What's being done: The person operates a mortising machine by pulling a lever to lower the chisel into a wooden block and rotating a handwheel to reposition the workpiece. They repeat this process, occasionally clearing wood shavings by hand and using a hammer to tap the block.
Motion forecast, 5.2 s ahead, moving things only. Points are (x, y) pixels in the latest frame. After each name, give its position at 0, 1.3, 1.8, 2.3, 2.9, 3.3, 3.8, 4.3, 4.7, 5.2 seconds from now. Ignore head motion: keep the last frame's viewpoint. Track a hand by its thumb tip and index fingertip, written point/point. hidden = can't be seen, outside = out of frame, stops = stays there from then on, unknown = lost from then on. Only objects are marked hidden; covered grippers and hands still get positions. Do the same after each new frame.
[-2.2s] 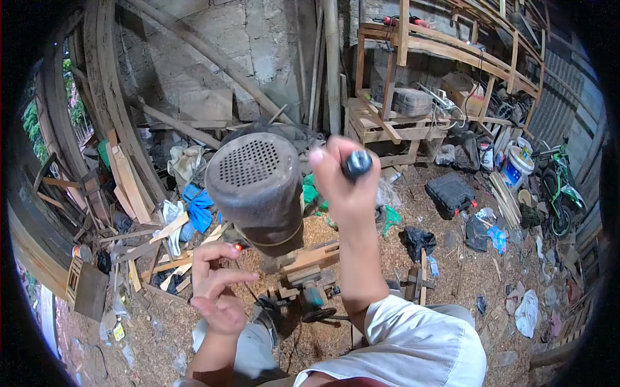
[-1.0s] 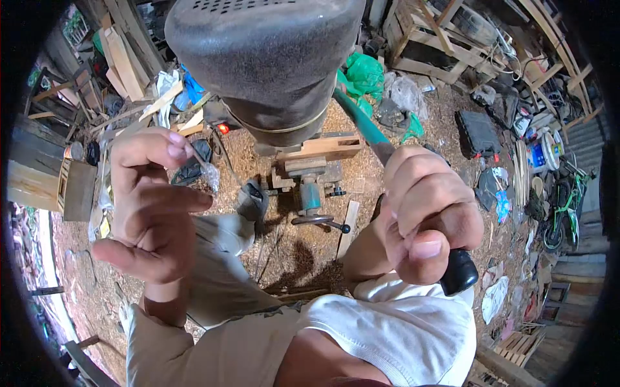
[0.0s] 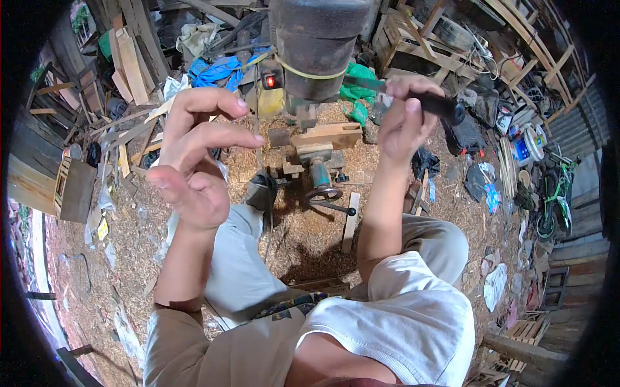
long green feed lever with black grip: (405, 94) hidden hidden hidden hidden hidden outside outside outside hidden
metal crank handle with black ball knob: (334, 206) (327, 208) (326, 209) (322, 211) (324, 207) (330, 208) (337, 208) stops
left hand: (143, 210)/(252, 136) (108, 237)/(223, 162) (108, 240)/(212, 171) (95, 235)/(197, 173) (115, 150)/(201, 143) (178, 109)/(249, 115) (352, 95)/(340, 41) (364, 71)/(341, 19) (366, 74)/(341, 23) (348, 79)/(330, 24)
right hand: (412, 102)/(418, 85) (349, 192)/(354, 201) (343, 208)/(344, 212) (340, 206)/(344, 209) (340, 200)/(349, 204) (346, 197)/(354, 200) (360, 72)/(361, 81) outside outside outside

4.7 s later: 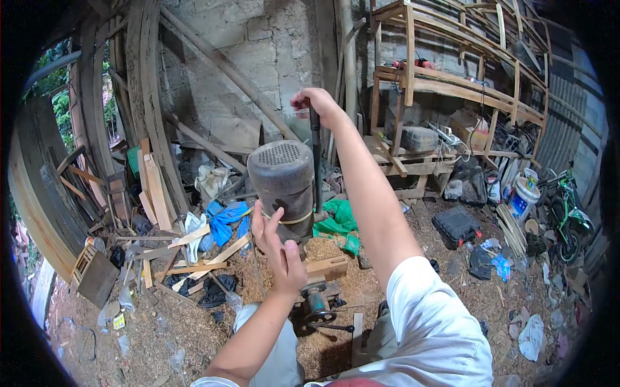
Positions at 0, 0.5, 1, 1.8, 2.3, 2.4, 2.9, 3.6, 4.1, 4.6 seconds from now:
long green feed lever with black grip: (316, 145) (329, 191) (339, 173) (348, 256) (350, 259) (351, 265) (343, 247) (297, 229) (295, 215) hidden
left hand: (292, 240)/(280, 210) (281, 245)/(274, 213) (276, 237)/(258, 201) (248, 234)/(239, 200) (261, 258)/(260, 215) (268, 255)/(260, 212) (252, 262)/(228, 217) (226, 270)/(215, 227) (217, 269)/(214, 227) (204, 272)/(207, 230)
right hand: (298, 93)/(294, 100) (309, 114)/(317, 127) (321, 134)/(326, 148) (355, 273)/(361, 271) (363, 267)/(355, 270) (365, 273)/(356, 274) (362, 268)/(352, 270) (339, 199)/(339, 168) (317, 198)/(319, 178) (344, 220)/(340, 207)

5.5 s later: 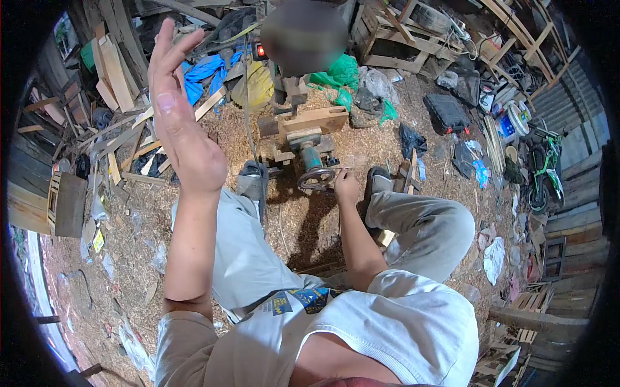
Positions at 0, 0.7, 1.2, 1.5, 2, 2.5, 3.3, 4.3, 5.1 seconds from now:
long green feed lever with black grip: hidden hidden hidden hidden (368, 14) (368, 14) outside hidden hidden
left hand: (161, 96)/(194, 31) (205, 74)/(234, 30) (262, 54)/(266, 31) (265, 50)/(270, 29) (275, 59)/(279, 31) (297, 52)/(298, 24) (301, 35)/outside (295, 30)/outside (374, 22)/outside
right hand: (344, 168)/(345, 177) (343, 173)/(354, 174) (340, 174)/(356, 166) (337, 177)/(352, 166) (337, 180)/(352, 167) (347, 171)/(355, 164) outside outside outside

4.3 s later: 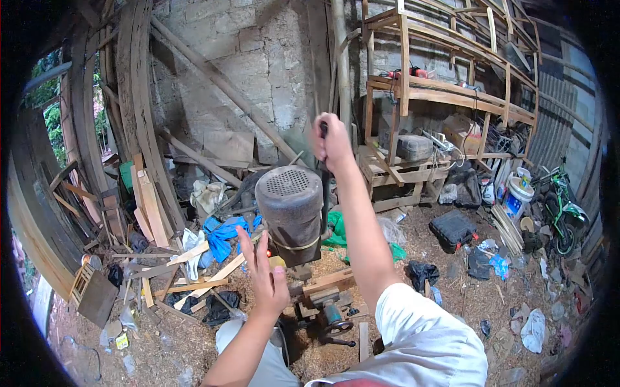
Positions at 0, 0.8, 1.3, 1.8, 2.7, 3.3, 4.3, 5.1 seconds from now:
long green feed lever with black grip: (325, 166) (344, 194) (348, 195) (355, 212) (355, 252) (359, 271) (343, 261) (324, 217)
left hand: (278, 263)/(263, 231) (322, 251)/(318, 218) (321, 262)/(311, 222) (323, 265)/(302, 222) (308, 264)/(309, 230) (306, 266)/(310, 230) (305, 254)/(304, 220) (308, 258)/(300, 220)
right hand: (325, 115)/(319, 134) (346, 146)/(335, 166) (369, 185)/(352, 202) (375, 204)/(359, 217) (395, 255)/(370, 262) (393, 283)/(374, 284) (383, 252)/(361, 245) (332, 211)/(331, 180)

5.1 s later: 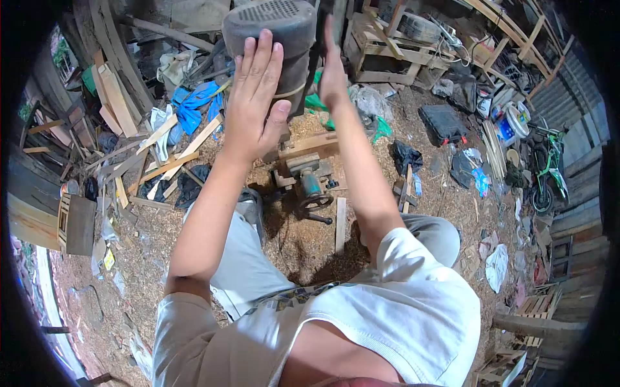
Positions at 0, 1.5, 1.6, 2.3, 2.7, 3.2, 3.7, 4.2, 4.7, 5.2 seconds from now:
long green feed lever with black grip: (319, 44) hidden hidden hidden outside outside outside (333, 8) (363, 72) (352, 109)
left hand: (290, 99)/(283, 44) (250, 120)/(243, 49) (251, 120)/(243, 49) (253, 113)/(248, 47) (280, 96)/(261, 42) (280, 91)/(262, 40) (275, 64)/(261, 11) outside (295, 26)/(294, 7) (294, 57)/(303, 25)
right hand: (328, 46)/(329, 14) (315, 216)/(321, 214) (313, 215)/(319, 216) (310, 215)/(323, 220) (326, 206)/(333, 205) (332, 90)/(335, 99) outside outside (383, 60)/(375, 85) (389, 130)/(377, 135)

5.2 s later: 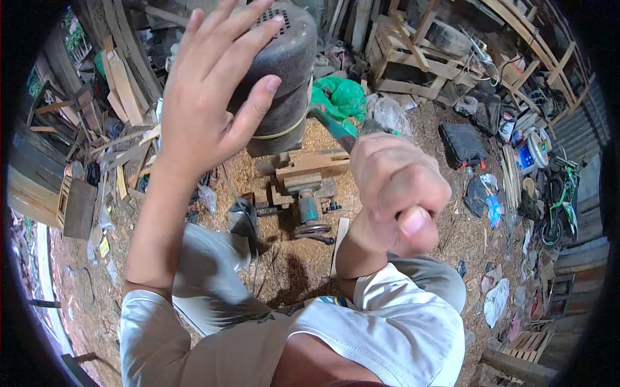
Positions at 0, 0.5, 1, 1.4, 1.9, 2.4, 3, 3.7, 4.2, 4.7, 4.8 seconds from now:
long green feed lever with black grip: (356, 150) (355, 176) (347, 161) (354, 167) (362, 168) (354, 200) (342, 201) (345, 192) (349, 120) (355, 134) (358, 166)
left hand: (269, 71)/(286, 19) (271, 85)/(288, 35) (244, 85)/(258, 30) (244, 90)/(252, 36) (243, 95)/(250, 44) (242, 113)/(236, 55) (246, 112)/(251, 56) (254, 105)/(255, 44) (243, 101)/(251, 38) (255, 105)/(244, 35) (253, 117)/(242, 42)
right hand: (402, 224)/(383, 210) (409, 279)/(380, 251) (395, 235)/(380, 224) (312, 167)/(308, 164) (334, 193)/(347, 197) (329, 228)/(344, 225) (325, 230)/(336, 207) (399, 223)/(333, 202) (430, 111)/(345, 123) (420, 125)/(349, 142) (415, 172)/(341, 168)

